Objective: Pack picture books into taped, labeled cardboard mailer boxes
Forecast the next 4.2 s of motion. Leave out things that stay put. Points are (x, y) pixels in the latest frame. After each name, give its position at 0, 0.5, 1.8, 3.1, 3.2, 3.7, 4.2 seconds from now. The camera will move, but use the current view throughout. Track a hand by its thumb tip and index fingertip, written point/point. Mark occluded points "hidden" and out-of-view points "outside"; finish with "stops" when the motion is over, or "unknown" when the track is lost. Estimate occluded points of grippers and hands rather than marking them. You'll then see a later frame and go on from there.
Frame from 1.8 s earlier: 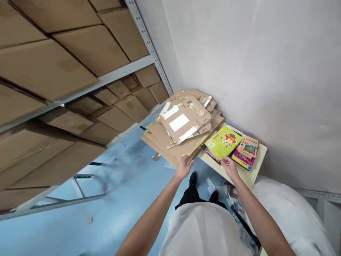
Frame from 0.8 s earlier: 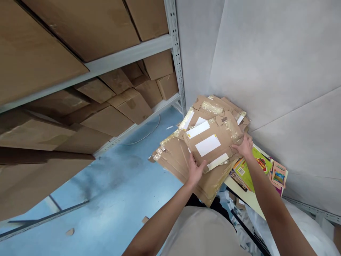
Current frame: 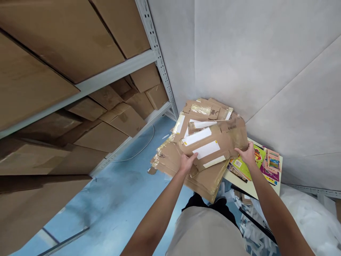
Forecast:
small cardboard box with white labels: (213, 144) (215, 144) outside outside outside outside outside
left hand: (198, 152)/(193, 148) (196, 147)/(191, 142) (290, 204)/(275, 194) unknown
right hand: (235, 147)/(244, 143) (238, 150)/(245, 145) outside outside outside outside outside

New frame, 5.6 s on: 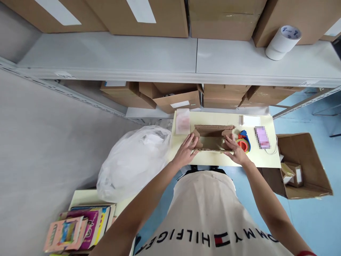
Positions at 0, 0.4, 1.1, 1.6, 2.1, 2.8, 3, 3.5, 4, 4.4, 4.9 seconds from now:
small cardboard box with white labels: (214, 139) (214, 142) (214, 143) (213, 147) (213, 148) stops
left hand: (197, 151)/(199, 138) (199, 154)/(200, 142) (200, 152)/(201, 142) (200, 151)/(201, 141) (200, 155)/(202, 146) (198, 148)/(191, 139) (199, 148)/(193, 140) (200, 147)/(193, 139) (201, 150)/(192, 139) (201, 152)/(195, 142) (200, 153)/(198, 149)
right hand: (224, 154)/(222, 142) (226, 157)/(222, 153) (227, 156)/(224, 152) (225, 156)/(222, 152) (226, 157)/(224, 151) (225, 145)/(239, 129) (225, 147)/(238, 130) (227, 147)/(236, 131) (225, 149)/(238, 132) (225, 149)/(238, 132) (226, 149)/(234, 133)

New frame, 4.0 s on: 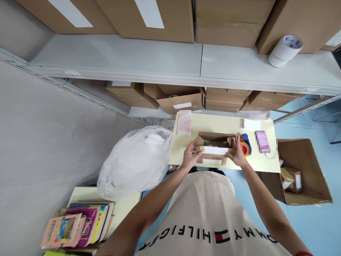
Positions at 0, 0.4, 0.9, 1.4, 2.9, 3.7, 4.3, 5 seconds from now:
left hand: (201, 151)/(193, 140) (201, 153)/(196, 144) (200, 155)/(198, 150) (199, 146)/(197, 144) (202, 151)/(197, 154) (199, 153)/(196, 141) (211, 157)/(214, 144) (212, 157)/(212, 144)

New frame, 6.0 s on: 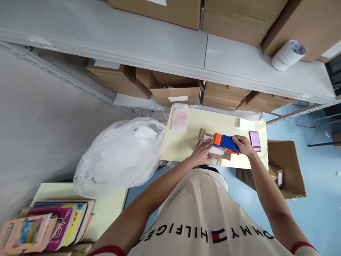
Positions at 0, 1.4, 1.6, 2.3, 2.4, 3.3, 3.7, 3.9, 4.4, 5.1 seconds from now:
small cardboard box with white labels: (214, 146) (219, 149) (219, 149) (219, 149) (222, 148) (210, 145) stops
blue and orange tape dispenser: (226, 144) (232, 147) (229, 148) (229, 150) (229, 149) (236, 148) (234, 149) (242, 150) (236, 149) (243, 151)
left hand: (213, 156)/(215, 145) (194, 138)/(193, 140) (194, 141)/(193, 143) (208, 148)/(205, 133) (212, 157)/(214, 134) (200, 155)/(205, 133) (224, 158)/(225, 139) (223, 158)/(224, 139) (227, 162)/(227, 147) (191, 142)/(185, 135)
right hand: (232, 137)/(230, 143) (236, 143)/(234, 146) (234, 144)/(233, 146) (234, 145)/(232, 146) (234, 145)/(232, 146) (241, 145)/(237, 144) (240, 145)/(236, 146) (246, 147)/(244, 148) (231, 146)/(232, 147) (234, 156)/(239, 145)

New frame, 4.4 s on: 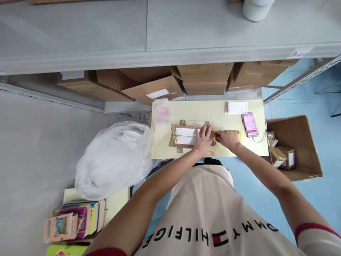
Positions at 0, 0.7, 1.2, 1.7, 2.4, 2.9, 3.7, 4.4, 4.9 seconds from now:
blue and orange tape dispenser: (226, 137) (235, 138) stops
left hand: (215, 153)/(215, 136) (170, 138)/(167, 130) (171, 137)/(174, 127) (172, 135)/(175, 129) (177, 134)/(178, 137) (175, 134)/(178, 133) (187, 147)/(176, 123) (161, 120)/(156, 117) (152, 118)/(154, 114)
right hand: (217, 135)/(219, 135) (222, 145)/(227, 132) (210, 133)/(213, 126) (215, 136)/(214, 129) (218, 133)/(219, 133) (213, 134)/(213, 130) (205, 143)/(216, 121) (206, 145)/(216, 124) (203, 144)/(214, 123)

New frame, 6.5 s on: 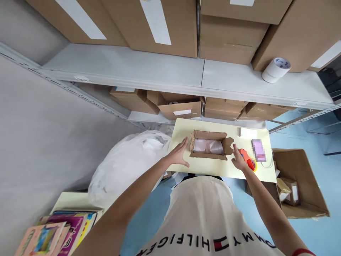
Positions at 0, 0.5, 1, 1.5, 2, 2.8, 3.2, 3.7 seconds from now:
small cardboard box with white labels: (209, 145) (210, 144) (209, 147) (210, 150) (211, 153) stops
blue and orange tape dispenser: (248, 159) (248, 159) (248, 159) (248, 159) (246, 154) (224, 152) (230, 154) (230, 155)
left hand: (189, 167)/(189, 139) (196, 150)/(198, 144) (195, 148)/(191, 136) (206, 159)/(210, 145) (207, 162)/(211, 149) (211, 147)/(213, 149) (192, 146)/(190, 148) (197, 149)/(198, 149)
right hand: (230, 157)/(235, 143) (224, 152)/(222, 149) (221, 147)/(220, 141) (230, 152)/(230, 146) (248, 156)/(247, 160) (225, 148)/(234, 154) (228, 149)/(239, 156) (229, 149)/(240, 157)

